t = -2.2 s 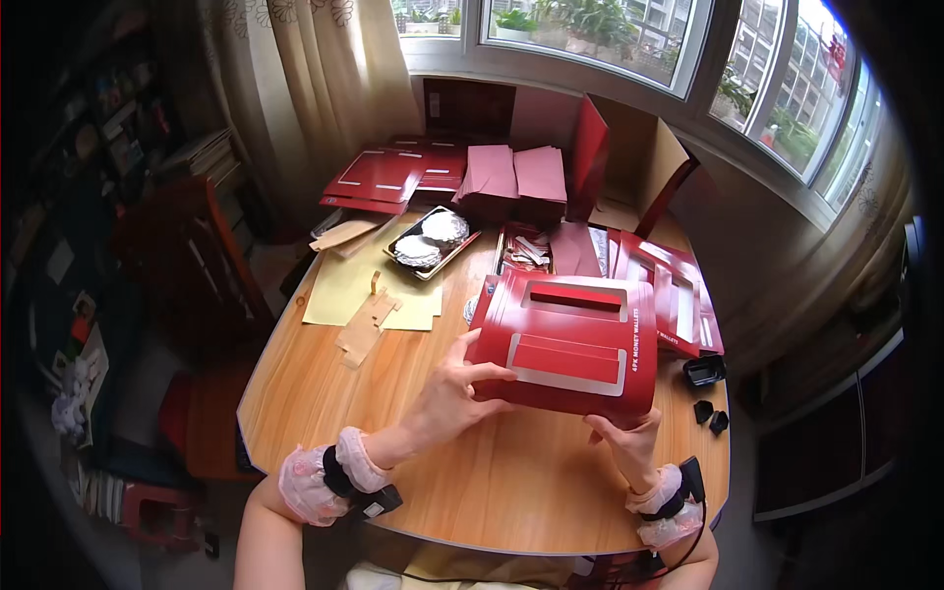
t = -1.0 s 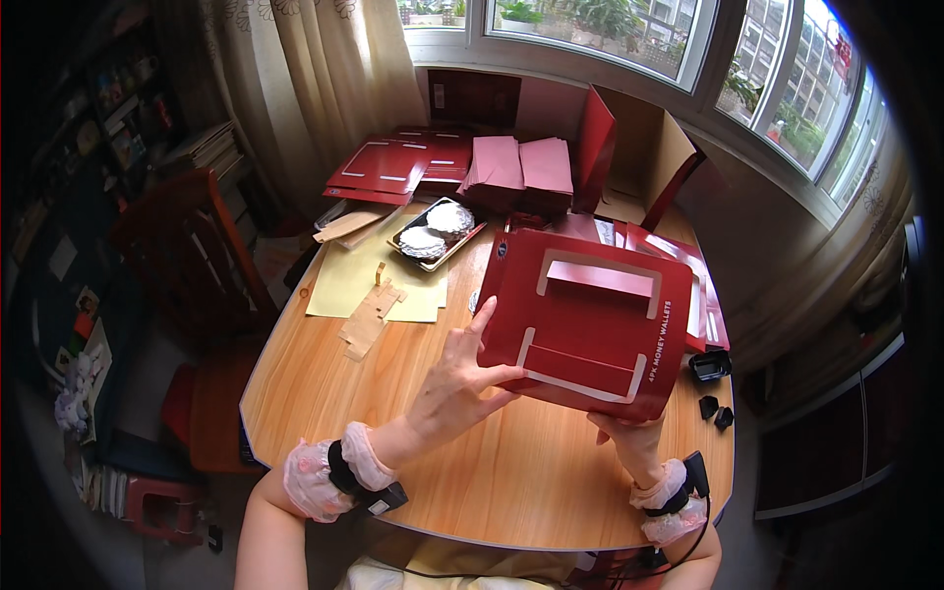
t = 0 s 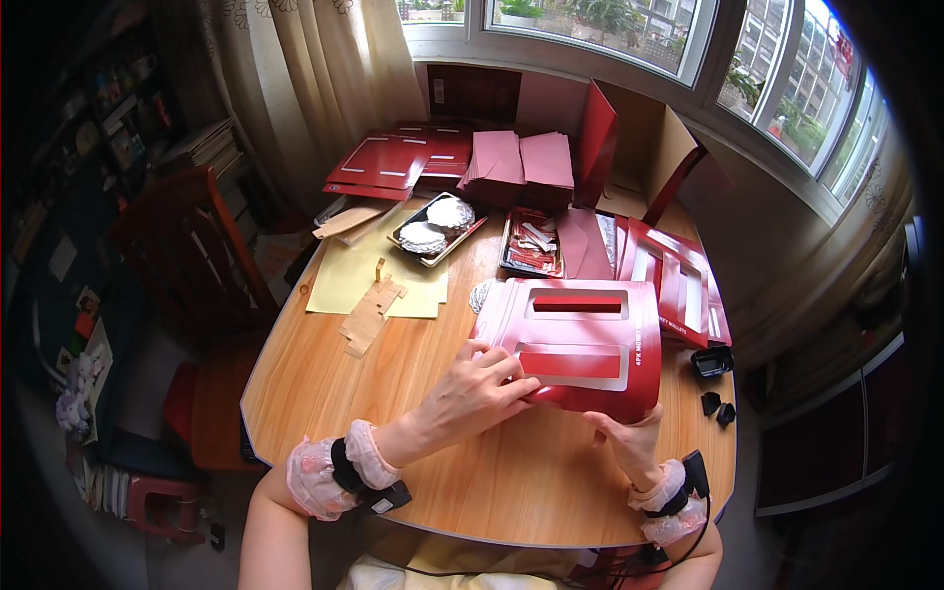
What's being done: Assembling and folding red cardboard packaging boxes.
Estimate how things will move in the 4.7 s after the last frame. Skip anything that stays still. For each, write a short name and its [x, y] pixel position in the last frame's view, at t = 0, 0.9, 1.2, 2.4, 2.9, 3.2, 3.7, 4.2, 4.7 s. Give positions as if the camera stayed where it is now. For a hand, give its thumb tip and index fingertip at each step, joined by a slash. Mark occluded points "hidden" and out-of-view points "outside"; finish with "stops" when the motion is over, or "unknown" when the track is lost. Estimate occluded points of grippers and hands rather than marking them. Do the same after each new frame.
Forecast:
red cardboard money wallet box: [566, 339] [553, 342] [553, 341] [539, 343] [534, 348] [537, 347] [543, 350] [552, 349] [563, 344]
left hand: [524, 403]/[535, 382] [538, 417]/[555, 385] [538, 418]/[557, 386] [528, 403]/[541, 385] [527, 407]/[544, 394] [529, 413]/[542, 400] [536, 417]/[549, 405] [525, 410]/[524, 397] [506, 390]/[506, 383]
right hand: [587, 413]/[597, 398] [576, 423]/[584, 401] [573, 423]/[580, 400] [598, 409]/[612, 398] [583, 423]/[589, 403] [578, 423]/[578, 408] [571, 425]/[568, 408] [581, 418]/[581, 404] [591, 410]/[592, 396]

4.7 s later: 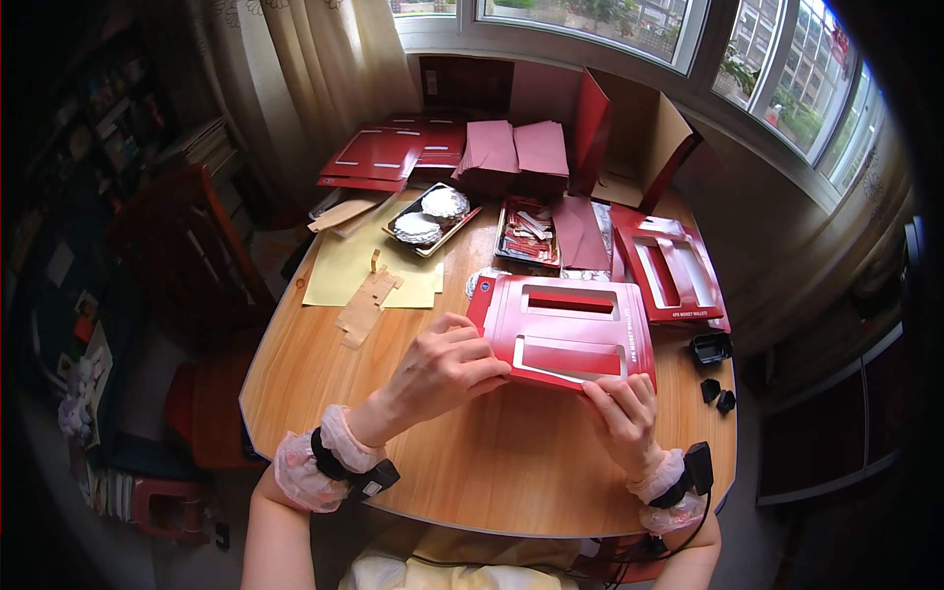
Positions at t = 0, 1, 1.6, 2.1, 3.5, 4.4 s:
red cardboard money wallet box: [561, 330] [527, 329] [523, 324] [517, 320] [518, 336] [547, 374]
left hand: [503, 378]/[503, 371] [513, 387]/[510, 383] [507, 383]/[503, 380] [490, 367]/[494, 359] [504, 372]/[523, 365] [479, 320]/[498, 315]
right hand: [590, 398]/[591, 383] [586, 401]/[589, 385] [598, 399]/[597, 383] [606, 385]/[630, 355] [592, 406]/[601, 377] [626, 366]/[649, 324]

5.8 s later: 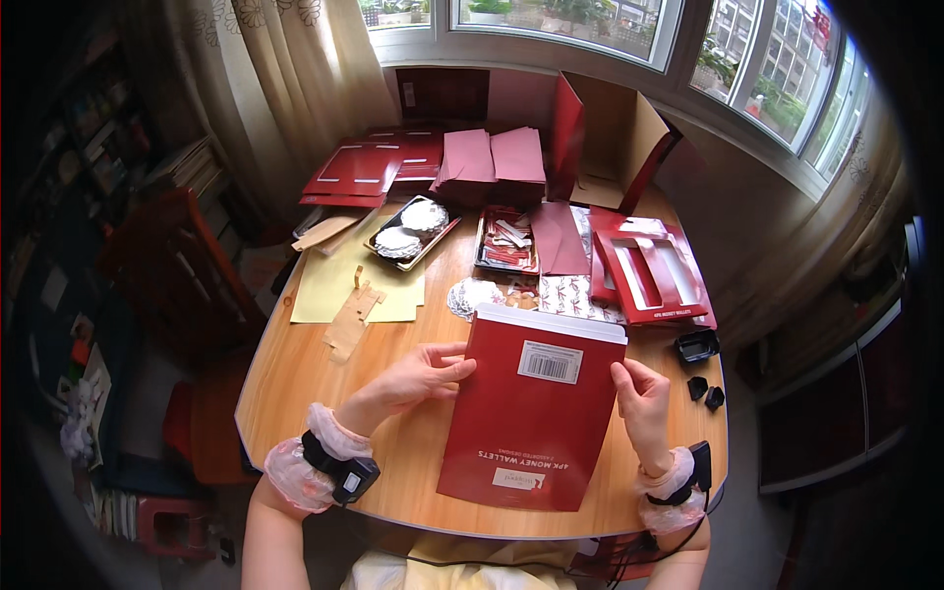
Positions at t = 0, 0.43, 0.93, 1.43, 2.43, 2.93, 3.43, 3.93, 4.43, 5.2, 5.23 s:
red cardboard money wallet box: [535, 407] [525, 410] [513, 402] [517, 398] [512, 414] [513, 414] [518, 423] [522, 434] [524, 436] stops
left hand: [472, 361]/[481, 351] [470, 358]/[480, 350] [455, 344]/[472, 340] [451, 344]/[468, 335] [469, 350]/[452, 313] [465, 344]/[453, 321] [474, 358]/[465, 341] [477, 366]/[467, 352] unknown
right hand: [614, 367]/[608, 362] [589, 385]/[581, 376] [590, 382]/[578, 379] [590, 391]/[588, 388] [589, 397]/[584, 395] [591, 396]/[586, 394] [588, 386]/[584, 386] [600, 376]/[591, 373] [599, 375]/[606, 365] [602, 377]/[606, 375] [602, 378]/[606, 376]

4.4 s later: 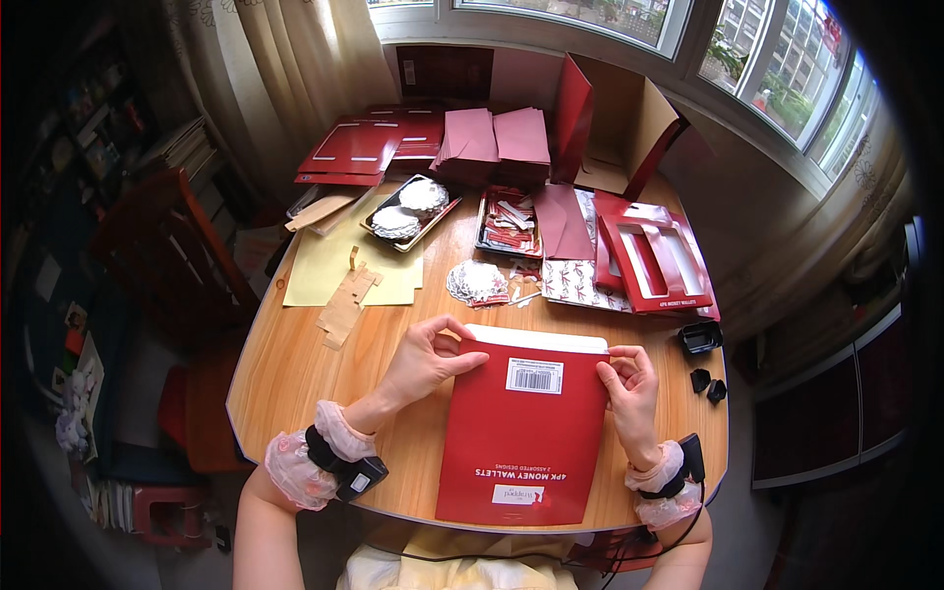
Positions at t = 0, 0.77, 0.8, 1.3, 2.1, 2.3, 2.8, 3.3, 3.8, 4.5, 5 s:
red cardboard money wallet box: [524, 425] [526, 432] [525, 433] [528, 437] [525, 441] [525, 442] [523, 447] [529, 452] [534, 405] [491, 337] [476, 316]
right hand: [601, 364]/[608, 353] [604, 366]/[608, 364] [604, 367]/[608, 365] [604, 368]/[609, 364] [605, 372]/[598, 354] [602, 376]/[593, 354] [603, 380]/[594, 360] [607, 377]/[600, 363] [635, 350]/[632, 331] [566, 413]/[599, 362] [610, 364]/[637, 323]

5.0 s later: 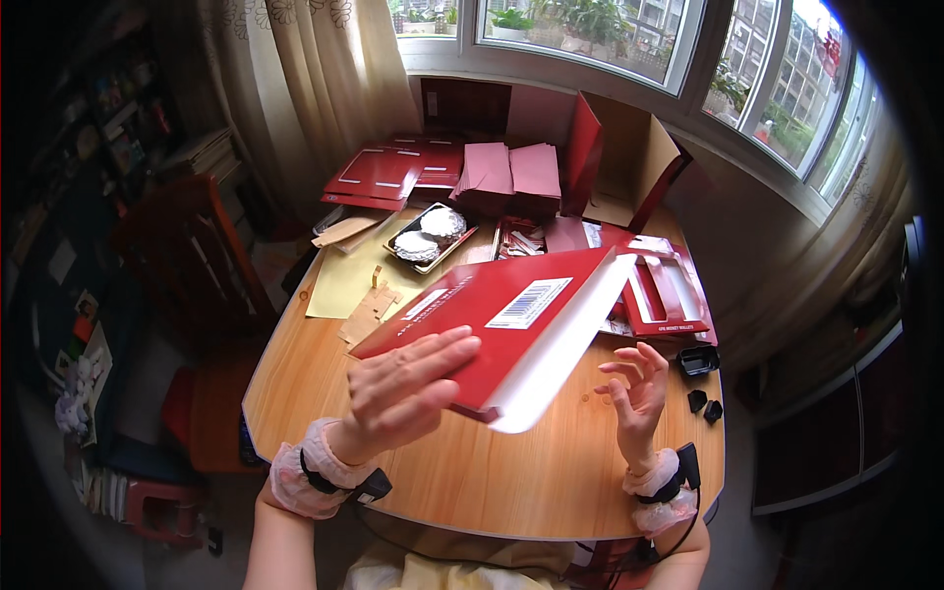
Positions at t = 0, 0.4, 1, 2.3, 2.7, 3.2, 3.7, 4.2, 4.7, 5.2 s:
red cardboard money wallet box: [494, 324] [536, 354] [543, 426] [554, 443] [543, 445] [529, 444] [531, 443] [527, 443] [525, 450] [524, 452]
left hand: [459, 381]/[469, 372] [466, 348]/[437, 281] [493, 356]/[499, 348] [506, 375]/[519, 377] [497, 362]/[502, 382] [487, 350]/[495, 378] [484, 351]/[495, 376] [483, 348]/[498, 374] [501, 366]/[507, 375] [503, 372]/[510, 378]
right hand: [610, 382]/[636, 344] [677, 373]/[673, 327] [613, 377]/[625, 351] [627, 367]/[625, 373] [625, 367]/[622, 375] [611, 375]/[606, 391] [612, 379]/[617, 378] [590, 397]/[597, 372] [586, 404]/[588, 380] [586, 411]/[587, 381]

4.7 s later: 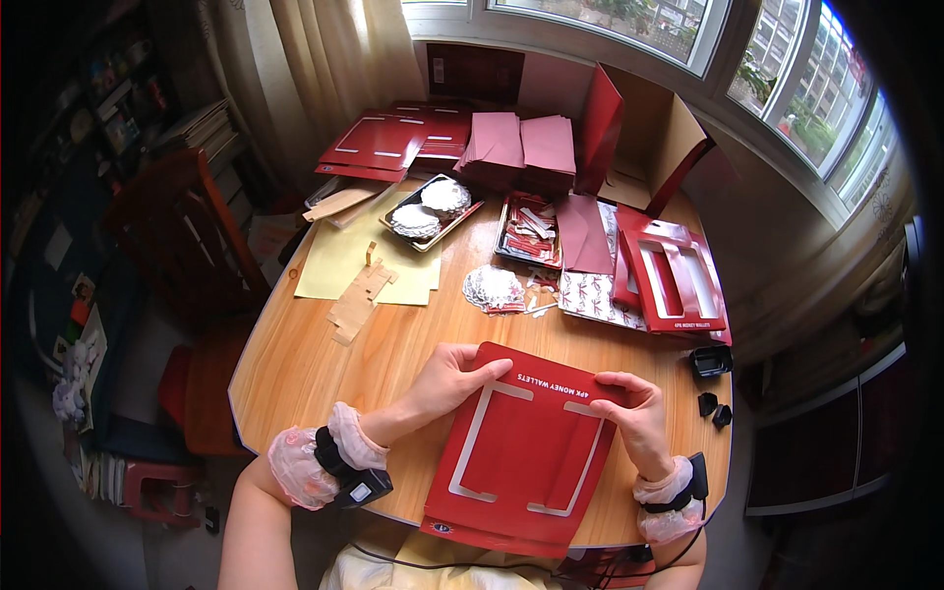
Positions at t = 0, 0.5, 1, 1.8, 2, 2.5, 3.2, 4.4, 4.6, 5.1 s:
red cardboard money wallet box: [525, 450] [523, 453] [511, 452] [512, 448] [517, 449] [527, 453] [526, 461] [513, 484] stops
left hand: [504, 359]/[510, 368] [506, 365]/[513, 371] [505, 362]/[512, 366] [499, 367]/[500, 355] [500, 365]/[498, 324] [506, 388]/[509, 351] [503, 393]/[507, 371] [518, 423]/[528, 400] [516, 429]/[524, 414] [513, 413]/[517, 415]
right hand: [594, 404]/[597, 377] [593, 411]/[596, 378] [584, 423]/[588, 390] [587, 417]/[595, 390] [590, 414]/[598, 390] [595, 409]/[600, 390] [599, 416]/[605, 397] [567, 443]/[571, 418] [561, 446]/[566, 423] [577, 428]/[577, 419]

